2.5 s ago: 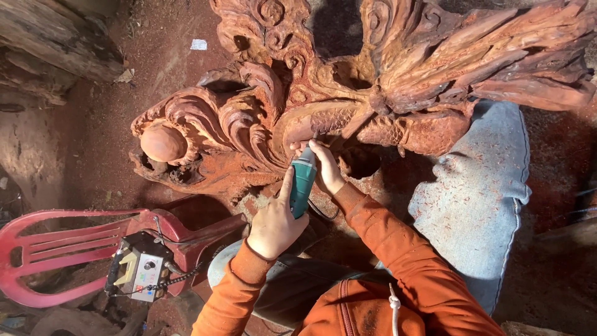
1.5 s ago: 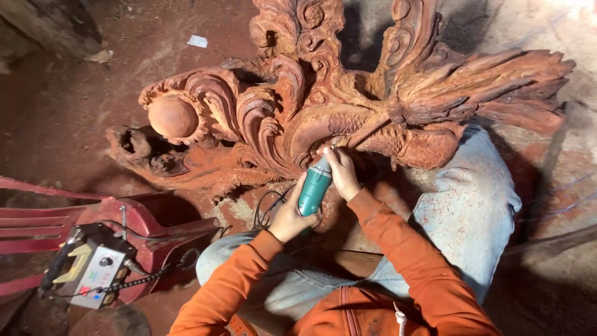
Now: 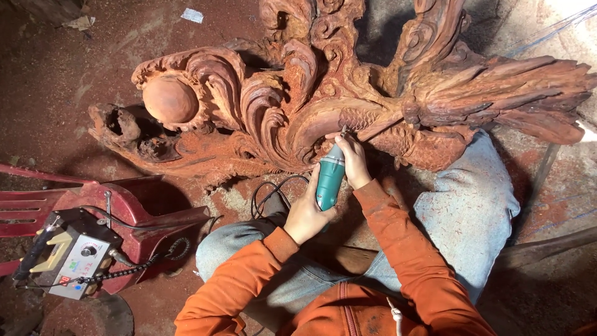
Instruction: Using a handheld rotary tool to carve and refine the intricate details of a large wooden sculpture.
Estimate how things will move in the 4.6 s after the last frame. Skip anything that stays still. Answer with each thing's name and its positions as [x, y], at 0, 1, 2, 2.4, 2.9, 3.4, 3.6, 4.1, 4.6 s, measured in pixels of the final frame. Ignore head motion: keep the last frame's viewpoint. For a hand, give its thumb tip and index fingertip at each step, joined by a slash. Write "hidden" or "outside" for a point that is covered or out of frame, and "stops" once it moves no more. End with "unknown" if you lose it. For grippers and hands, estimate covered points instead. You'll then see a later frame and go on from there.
teal handheld rotary tool: [330, 178] [326, 179] [316, 175] stops
left hand: [340, 210]/[317, 165] [334, 213]/[315, 167] [313, 205]/[307, 162] [314, 205]/[307, 162] stops
right hand: [337, 138]/[328, 139] [332, 141]/[327, 140] [334, 141]/[327, 141] [334, 141]/[329, 140] [334, 141]/[327, 140] [332, 141]/[323, 140] [328, 138]/[320, 138] stops

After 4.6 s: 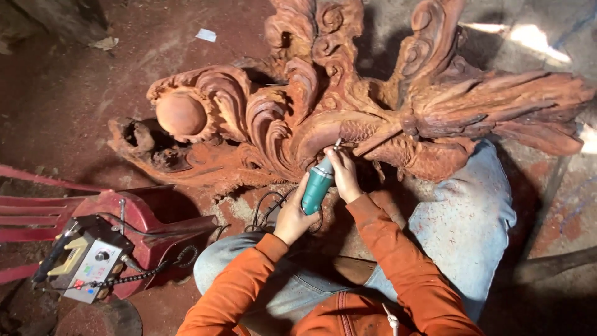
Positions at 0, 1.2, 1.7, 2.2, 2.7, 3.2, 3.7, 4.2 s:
left hand: [319, 215]/[307, 173] [316, 212]/[305, 171] [330, 216]/[309, 175] [332, 215]/[309, 176] [331, 217]/[308, 179] [332, 218]/[309, 180] [332, 217]/[310, 179] [318, 217]/[305, 176]

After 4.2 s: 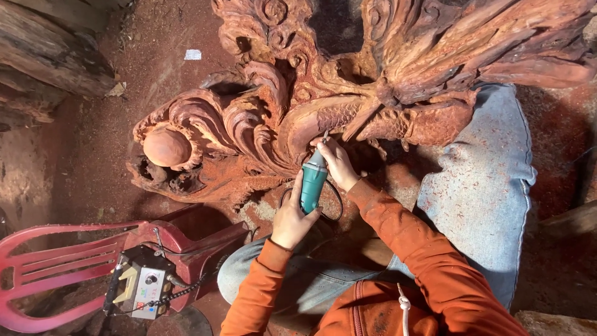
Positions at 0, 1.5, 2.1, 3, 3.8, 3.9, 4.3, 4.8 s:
teal handheld rotary tool: [313, 181] [299, 166] [299, 167] [296, 168] [294, 167] [293, 167] [302, 171] [306, 172]
left hand: [321, 211]/[299, 172] [289, 198]/[286, 158] [289, 200]/[288, 159] [284, 202]/[284, 160] [281, 198]/[281, 157] [281, 198]/[281, 158] [292, 204]/[288, 161] [299, 203]/[293, 161]
right hand: [319, 143]/[311, 142] [314, 137]/[319, 135] [319, 137]/[323, 133] [313, 139]/[318, 136] [313, 137]/[314, 134] [314, 138]/[315, 134] [320, 137]/[317, 138] [327, 137]/[321, 141]

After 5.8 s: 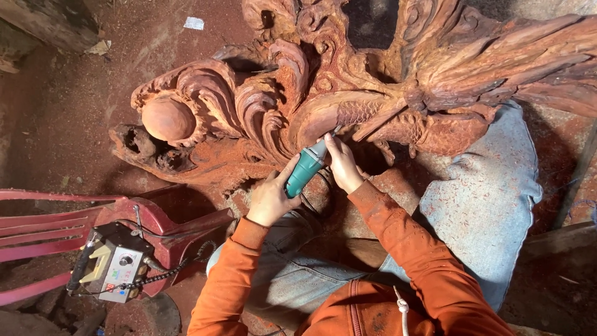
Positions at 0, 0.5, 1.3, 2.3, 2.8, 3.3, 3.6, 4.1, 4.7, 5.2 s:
teal handheld rotary tool: [306, 169] [309, 180] [318, 180] [317, 180] [317, 179] [315, 179] [314, 180] [296, 152] [302, 147] [295, 147]
left hand: [298, 201]/[296, 158] [307, 206]/[297, 165] [323, 211]/[304, 170] [322, 210]/[304, 170] [321, 210]/[303, 169] [320, 209]/[301, 169] [318, 209]/[301, 169] [297, 188]/[285, 136] [302, 180]/[287, 131] [301, 177]/[288, 126]
right hand: [330, 134]/[321, 139] [321, 143]/[311, 142] [328, 139]/[315, 141] [328, 141]/[317, 144] [329, 139]/[316, 141] [325, 141]/[314, 143] [324, 141]/[312, 144] [320, 114]/[305, 127] [320, 101]/[319, 126] [313, 98]/[317, 123]

